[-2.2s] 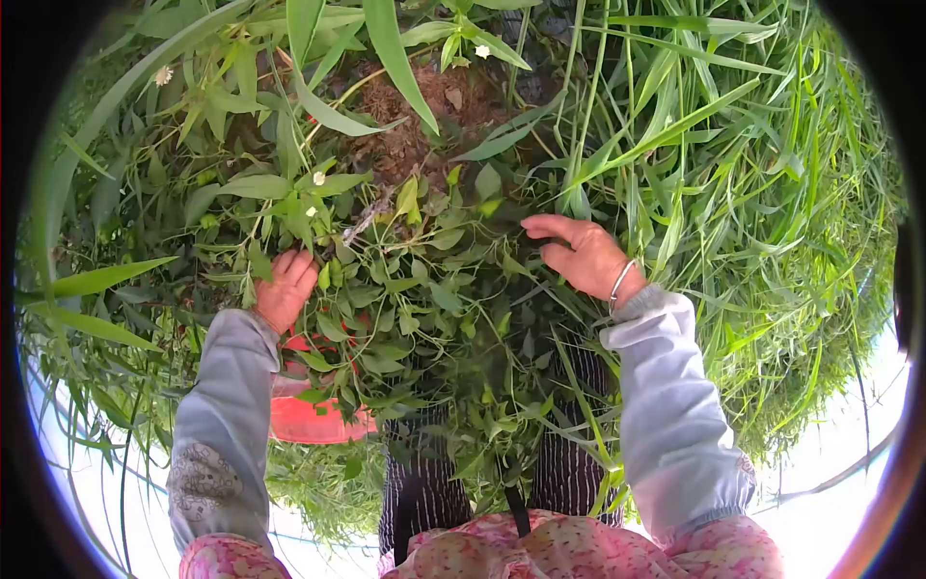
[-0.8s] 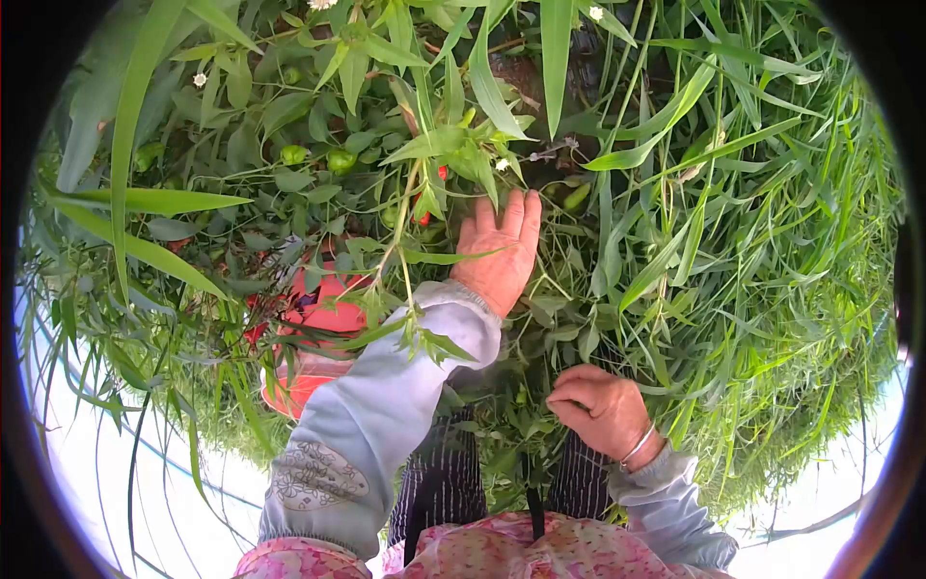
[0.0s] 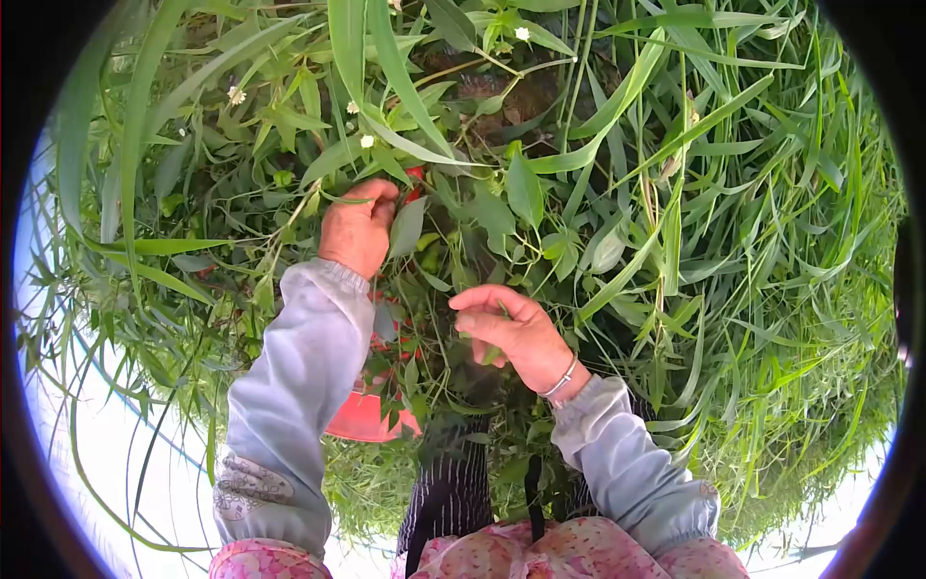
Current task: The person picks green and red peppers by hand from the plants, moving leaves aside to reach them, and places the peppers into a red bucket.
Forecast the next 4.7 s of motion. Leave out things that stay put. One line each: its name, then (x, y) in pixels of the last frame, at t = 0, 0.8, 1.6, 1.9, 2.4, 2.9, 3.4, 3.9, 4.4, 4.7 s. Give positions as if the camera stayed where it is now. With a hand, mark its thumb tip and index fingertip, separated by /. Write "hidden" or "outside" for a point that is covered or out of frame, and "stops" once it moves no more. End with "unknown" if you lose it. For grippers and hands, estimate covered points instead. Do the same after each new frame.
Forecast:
red pepper: (414, 175) (418, 168) (410, 229) (496, 269) (492, 283) (532, 282) (597, 225) (588, 219) (506, 263) (496, 265)
handful of green peppers: hidden (506, 310) (503, 309) (500, 322) (535, 301) (524, 312) (588, 255) (577, 248) (518, 287) (507, 288)
left hand: (389, 206)/(394, 193) (414, 171)/(408, 158) (421, 241)/(407, 229) (484, 312)/(472, 275) (454, 312)/(452, 285) (333, 161)/(287, 105) (587, 253)/(586, 192) (370, 244)/(345, 199) (427, 212)/(433, 193) (342, 179)/(332, 187)
right hand: (466, 323)/(457, 309) (501, 277)/(489, 243) (491, 275)/(479, 263) (490, 271)/(467, 267) (554, 267)/(516, 231) (547, 271)/(517, 271) (612, 210)/(576, 181) (596, 204)/(569, 189) (500, 237)/(490, 227) (492, 238)/(480, 230)

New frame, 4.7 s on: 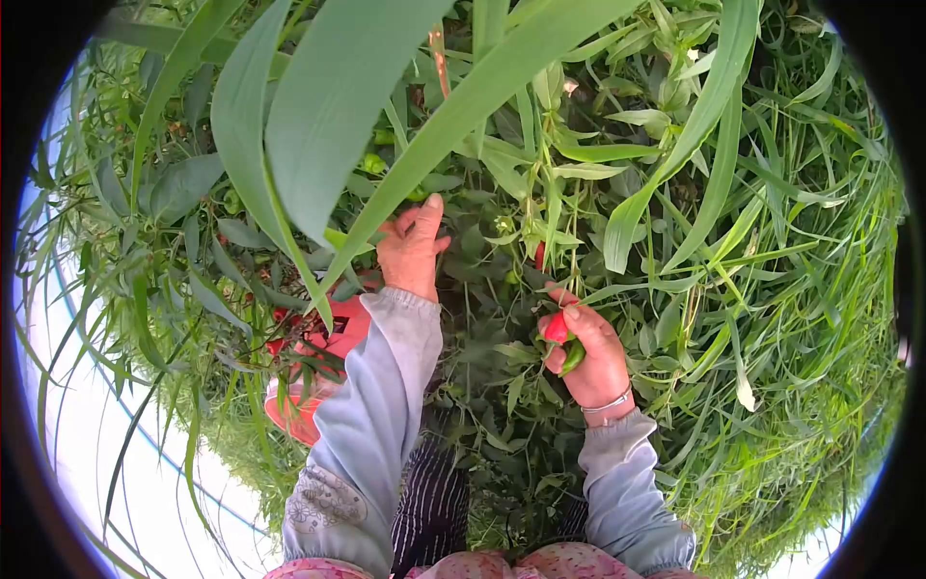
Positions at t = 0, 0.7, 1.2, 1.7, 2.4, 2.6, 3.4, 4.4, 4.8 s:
round green pepper: hidden hidden hidden hidden (501, 263) (497, 244) (516, 359) hidden hidden
left hand: (433, 199)/(408, 200) (450, 244)/(442, 232) (417, 315)/(412, 279) (375, 191)/(366, 150) (526, 265)/(497, 195) (521, 233)/(481, 165) (510, 371)/(512, 329) (364, 174)/(368, 153) (339, 358)/(343, 343)
right hand: (576, 309)/(554, 295) (559, 316)/(549, 296) (551, 314)/(548, 290) (550, 314)/(550, 289) (560, 309)/(568, 280) (559, 308)/(559, 288) (519, 349)/(502, 319) (520, 338)/(515, 322) (525, 338)/(522, 320)

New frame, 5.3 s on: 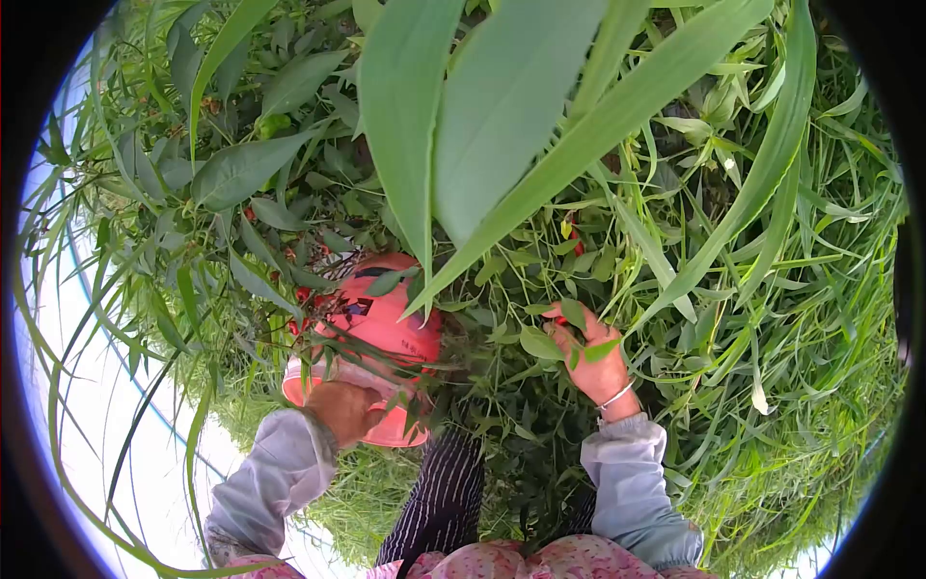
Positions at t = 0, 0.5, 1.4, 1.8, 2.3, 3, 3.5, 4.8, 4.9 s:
left hand: (379, 415)/(384, 391) (408, 168)/(415, 159) (402, 299)/(396, 303) (428, 232)/(424, 231) (409, 195)/(417, 191) (333, 271)/(351, 266) (293, 273)/(315, 263) (334, 284)/(340, 284) (336, 285)/(343, 285)
right hand: (555, 332)/(553, 313) (550, 333)/(549, 312) (546, 334)/(551, 313) (550, 338)/(551, 316) (549, 341)/(548, 318) (552, 332)/(550, 308) (424, 402)/(410, 358) (346, 451)/(342, 409) (351, 444)/(348, 415)

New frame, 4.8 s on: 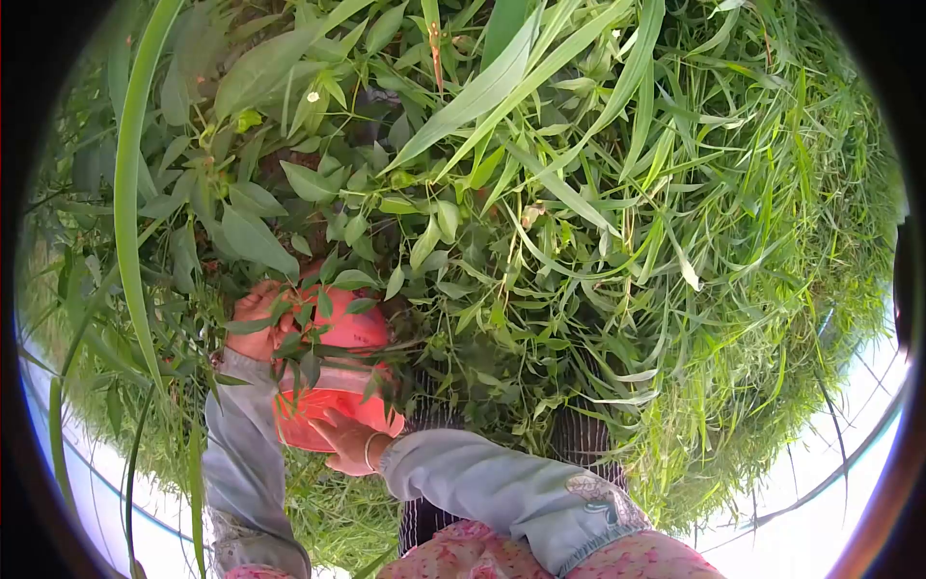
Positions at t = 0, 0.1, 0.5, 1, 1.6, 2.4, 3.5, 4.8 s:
left hand: (279, 287)/(285, 287) (281, 289)/(288, 287) (301, 284)/(304, 292) (312, 286)/(313, 282) (497, 142)/(485, 104) (539, 230)/(548, 177) (524, 199)/(518, 175) (478, 167)/(469, 165)
right hand: (336, 461)/(315, 420) (338, 450)/(324, 423) (368, 235)/(351, 213) (566, 204)/(549, 188) (535, 267)/(529, 244) (566, 162)/(566, 146) (604, 233)/(594, 222) (590, 267)/(578, 260)

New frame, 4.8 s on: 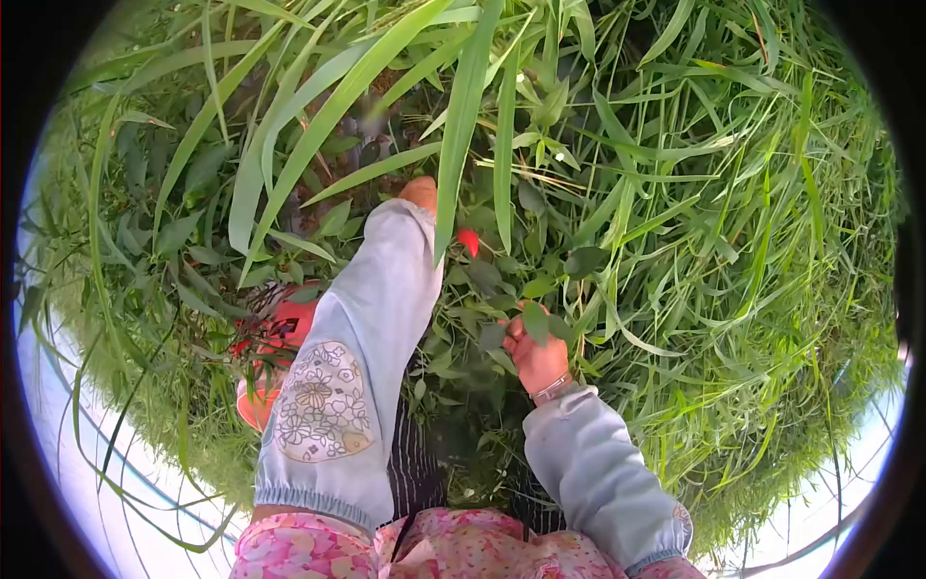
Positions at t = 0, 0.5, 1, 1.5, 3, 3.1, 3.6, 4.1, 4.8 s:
small green pepper: hidden (426, 216) (423, 251) hidden hidden hidden hidden hidden hidden
left hand: (447, 199)/(441, 195) (438, 221)/(423, 199) (442, 250)/(441, 246) (418, 210)/(394, 202) (190, 216)/(170, 137) (141, 232)/(119, 139) (103, 284)/(84, 220) (97, 280)/(72, 220) (95, 269)/(83, 227)
right hand: (529, 314)/(521, 304) (536, 308)/(523, 303) (537, 307)/(525, 302) (535, 309)/(521, 303) (534, 293)/(522, 287) (534, 289)/(522, 285) (510, 278)/(518, 265) (103, 267)/(107, 241) (126, 238)/(130, 235)

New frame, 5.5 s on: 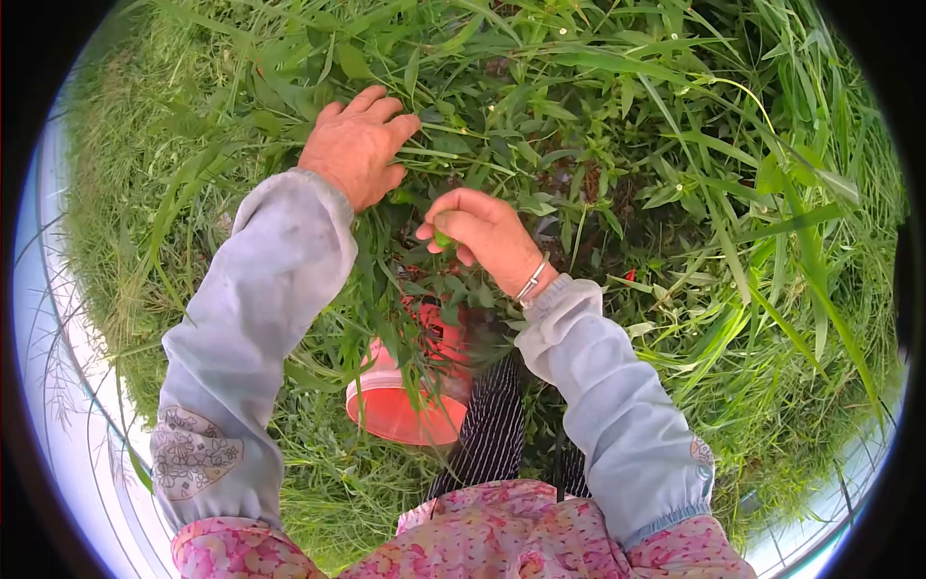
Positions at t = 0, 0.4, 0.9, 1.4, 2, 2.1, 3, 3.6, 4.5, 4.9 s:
left hand: (385, 169)/(408, 121) (394, 169)/(417, 123) (382, 160)/(403, 120) (367, 164)/(390, 126) (358, 171)/(382, 133) (359, 172)/(382, 134) (394, 208)/(400, 163) (407, 268)/(414, 236) (423, 273)/(424, 248) (422, 276)/(423, 252)
right hand: (440, 216)/(426, 218) (393, 212)/(404, 189) (406, 446)/(412, 434) (440, 398)/(442, 405) (495, 289)/(502, 286) (498, 293)/(504, 288) (487, 342)/(505, 311) (555, 221)/(543, 228) (490, 182)/(504, 171) (477, 178)/(496, 169)

